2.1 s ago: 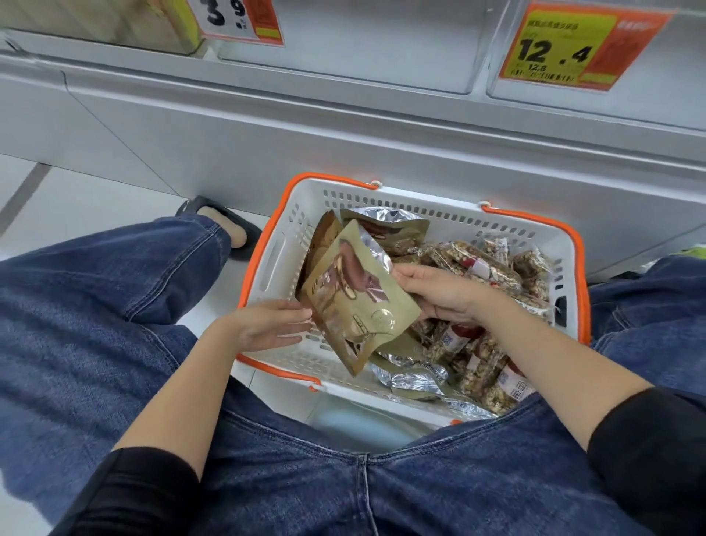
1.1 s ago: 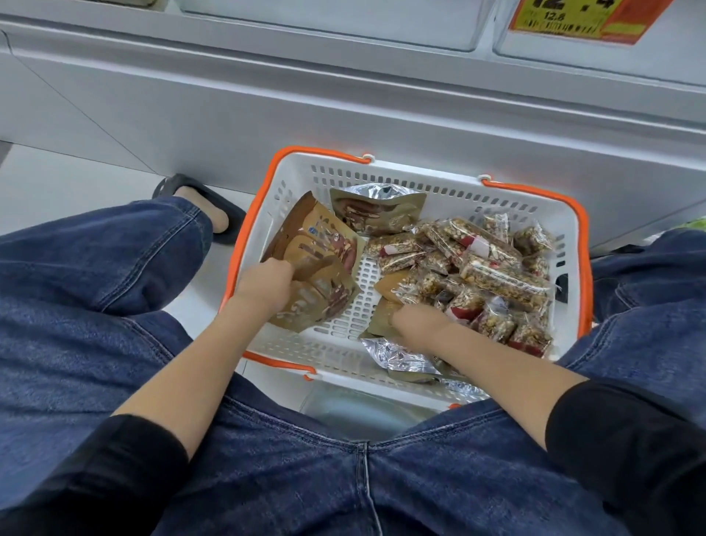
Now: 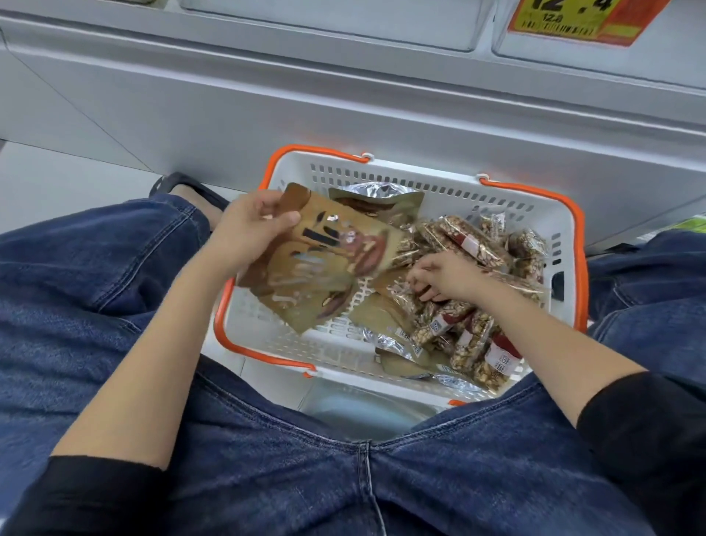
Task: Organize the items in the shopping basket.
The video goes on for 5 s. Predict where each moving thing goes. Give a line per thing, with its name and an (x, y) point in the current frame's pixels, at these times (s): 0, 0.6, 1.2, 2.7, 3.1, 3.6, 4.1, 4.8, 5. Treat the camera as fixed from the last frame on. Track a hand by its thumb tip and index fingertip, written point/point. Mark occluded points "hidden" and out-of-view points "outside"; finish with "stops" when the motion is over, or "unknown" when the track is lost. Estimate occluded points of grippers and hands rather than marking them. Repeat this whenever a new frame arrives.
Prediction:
brown Sablé pouch 1: (300, 293) (300, 293) (332, 289) (358, 279) (358, 279) (358, 279) hidden hidden hidden
brown Sablé pouch 2: (336, 238) (323, 233) (320, 223) stops
brown Sablé pouch 3: (386, 323) (374, 313) (399, 255) (321, 310) (325, 307) (326, 304) (375, 299) stops
brown Sablé pouch 4: (414, 370) (414, 370) (414, 370) (414, 370) (412, 359) (408, 351) (431, 288) (288, 293) (322, 306)
left hand: (297, 213)/(303, 206) (299, 237)/(307, 219) (302, 278)/(288, 258) (301, 294)/(314, 289) (310, 290)/(317, 268) (326, 272)/(340, 263) (348, 299)/(358, 253) (305, 258)/(306, 257) (314, 280)/(318, 264)
right hand: (413, 272)/(407, 279) (402, 323)/(397, 334) (424, 239)/(435, 250) (403, 261)/(395, 267) (395, 372)/(390, 346) (414, 335)/(395, 340) (444, 239)/(423, 238) (416, 282)/(402, 279) (421, 240)/(407, 226)

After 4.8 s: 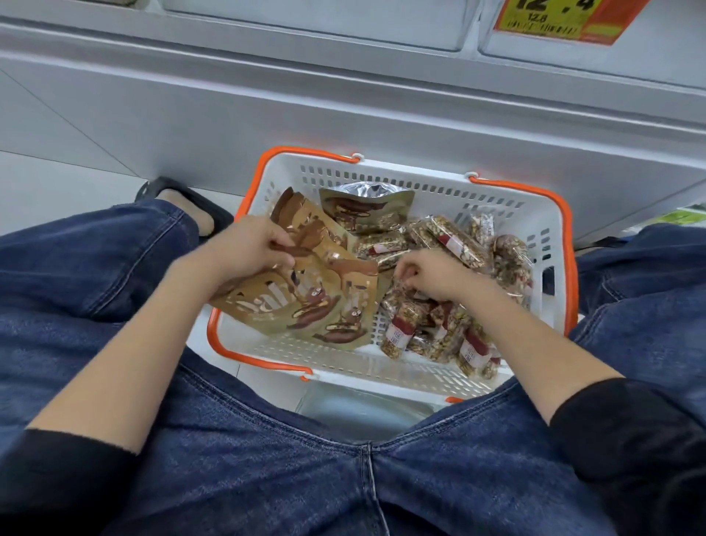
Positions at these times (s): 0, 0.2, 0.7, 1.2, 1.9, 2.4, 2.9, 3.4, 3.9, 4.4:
brown Sablé pouch 4: (281, 296) (316, 308) stops
brown Sablé pouch 5: (366, 208) (366, 208) (355, 181) (319, 198) (354, 199) (359, 195) (347, 207) (338, 200) (350, 207) (374, 225)
bunch of clear-wrapped nut bars: (452, 298) (452, 298) (452, 298) (452, 298) (452, 298) (452, 298) (444, 294) (441, 301) (460, 291) (474, 309)
left hand: (298, 260)/(299, 259) (307, 282)/(310, 266) (303, 229)/(296, 210) (269, 168)/(271, 181) (345, 176)/(348, 165) (319, 154)/(344, 149) (303, 180)/(311, 170) (301, 167)/(299, 164) (308, 178)/(327, 172) (340, 191)/(349, 195)
right hand: (409, 280)/(396, 278) (413, 239)/(399, 225) (390, 166)/(384, 163) (389, 194)/(384, 198) (408, 206)/(395, 197) (418, 224)/(404, 220) (401, 251)/(378, 233) (393, 262)/(387, 248) (446, 283)/(419, 274) (471, 339)/(425, 314)

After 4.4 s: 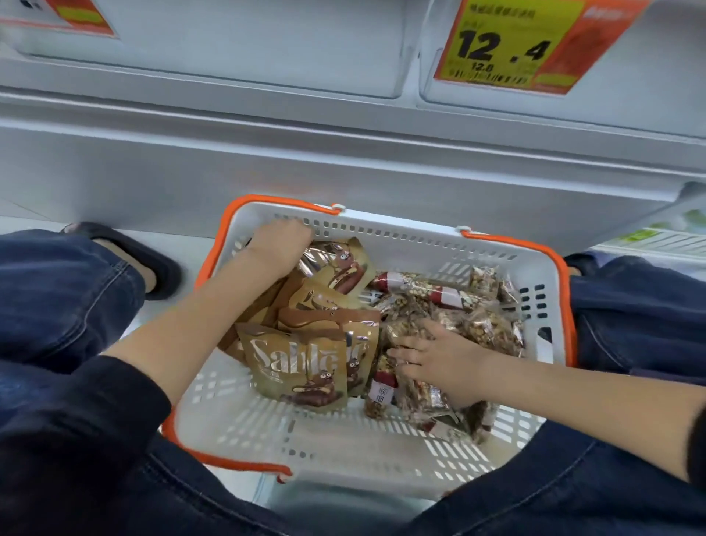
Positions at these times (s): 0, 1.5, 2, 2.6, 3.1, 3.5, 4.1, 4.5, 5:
white shopping basket with orange handles: (381, 345) (380, 344) (357, 336) (297, 334) stops
brown Sablé pouch 5: (331, 265) (204, 345) stops
bunch of clear-wrapped nut bars: (443, 348) (451, 368) (418, 350) (372, 345) (365, 340) (356, 337) (358, 342) (351, 337) (368, 337)
left hand: (287, 236)/(299, 238) (209, 320)/(214, 282) (178, 321)/(186, 269) (320, 313)/(313, 273) (346, 304)/(359, 288) (366, 313)/(342, 314) (361, 323)/(335, 274) (367, 291)/(336, 263) (428, 351)/(416, 277)
right hand: (443, 388)/(392, 363) (473, 283)/(448, 268) (469, 346)/(464, 281) (362, 367)/(399, 283) (324, 365)/(353, 303) (357, 357)/(374, 323) (374, 287)/(411, 267) (352, 281)/(402, 272) (410, 326)/(425, 295)

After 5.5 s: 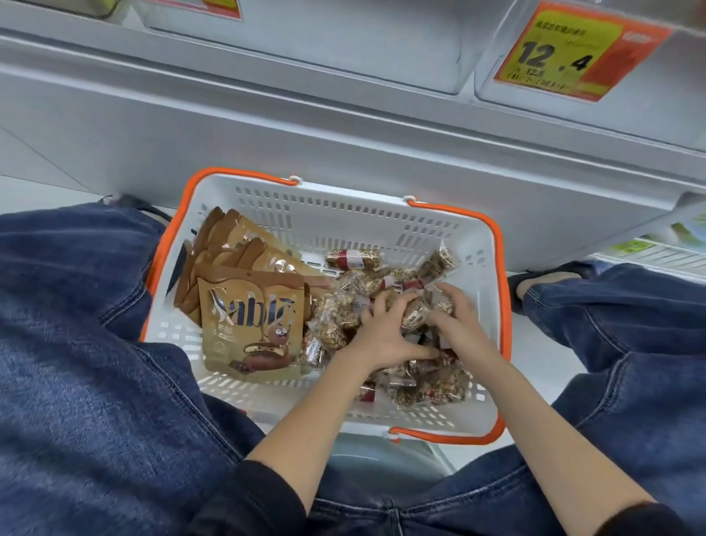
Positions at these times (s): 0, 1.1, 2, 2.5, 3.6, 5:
brown Sablé pouch 6: hidden (397, 278) (391, 300) (397, 291) (365, 286) (253, 326)
bunch of clear-wrapped nut bars: (386, 326) (382, 337) (385, 340) (380, 331) (401, 365) (381, 333)
left hand: (439, 353)/(421, 290) (380, 301)/(385, 284) (367, 284)/(384, 278) (374, 267)/(382, 272) (372, 232)/(373, 235) (232, 265)/(227, 267)
right hand: (422, 314)/(426, 284) (392, 314)/(405, 258) (386, 325)/(384, 301) (392, 329)/(390, 300) (407, 266)/(398, 269) (367, 343)/(352, 303)

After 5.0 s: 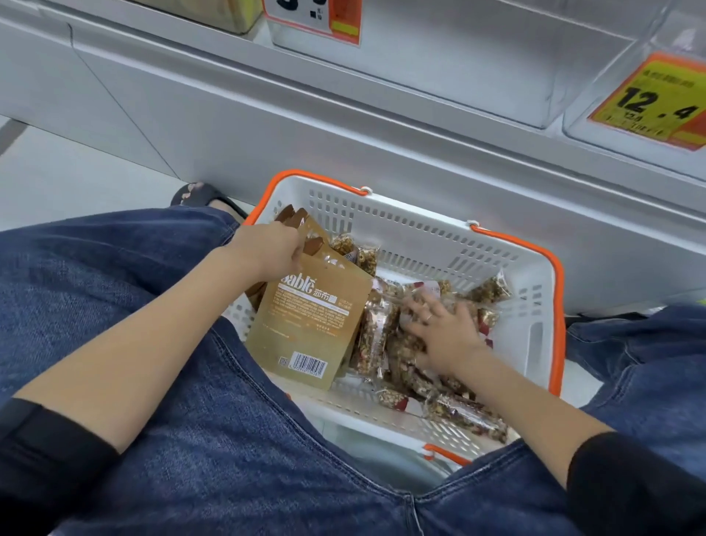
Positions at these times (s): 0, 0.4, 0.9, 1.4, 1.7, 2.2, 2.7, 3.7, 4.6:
white shopping basket with orange handles: (392, 320) (392, 320) (392, 320) (392, 320) (392, 320) (392, 320) (398, 321) (433, 324) (433, 324)
brown Sablé pouch 6: (309, 318) (312, 319) (312, 319) (307, 322) (311, 324) (310, 322) (318, 323) (330, 331) (340, 332)
bunch of clear-wrapped nut bars: (425, 348) (429, 344) (421, 338) (426, 326) (436, 339) (437, 337) (479, 340) stops
left hand: (298, 259)/(294, 260) (320, 277)/(333, 248) (318, 279)/(330, 253) (312, 276)/(326, 255) (315, 276)/(331, 257) (328, 272)/(341, 251) (344, 261)/(357, 257) (334, 292)/(334, 291) (348, 276)/(360, 273)
right hand: (407, 356)/(398, 314) (390, 272)/(372, 247) (376, 259)/(345, 240) (466, 271)/(421, 265) (510, 347)/(470, 321) (423, 352)/(407, 312) (547, 336)/(564, 310) (385, 317)/(384, 284) (379, 298)/(376, 304)

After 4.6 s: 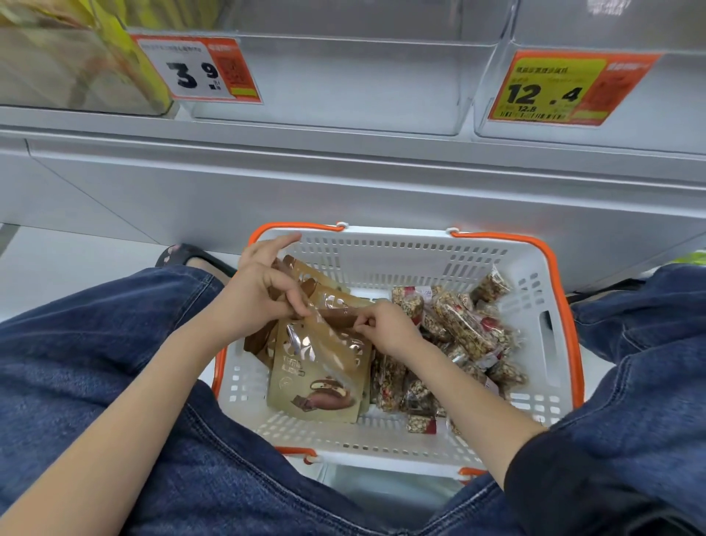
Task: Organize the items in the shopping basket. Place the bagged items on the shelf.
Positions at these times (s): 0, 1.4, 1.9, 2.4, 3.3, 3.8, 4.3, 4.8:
brown Sablé pouch 5: hidden hidden hidden (294, 368) hidden hidden (313, 355) (323, 371)
brown Sablé pouch 6: (318, 367) (327, 366) (318, 360) outside outside outside stops
left hand: (307, 313)/(312, 310) (305, 315)/(305, 316) (300, 306)/(308, 305) (216, 110)/(219, 82) (215, 56)/(198, 72) (183, 76)/(196, 38) (313, 331)/(299, 295) (301, 354)/(302, 347)
right hand: (356, 323)/(354, 330) (353, 329)/(359, 324) (357, 342)/(356, 334) outside outside outside (360, 378)/(359, 336) (353, 323)/(362, 302)

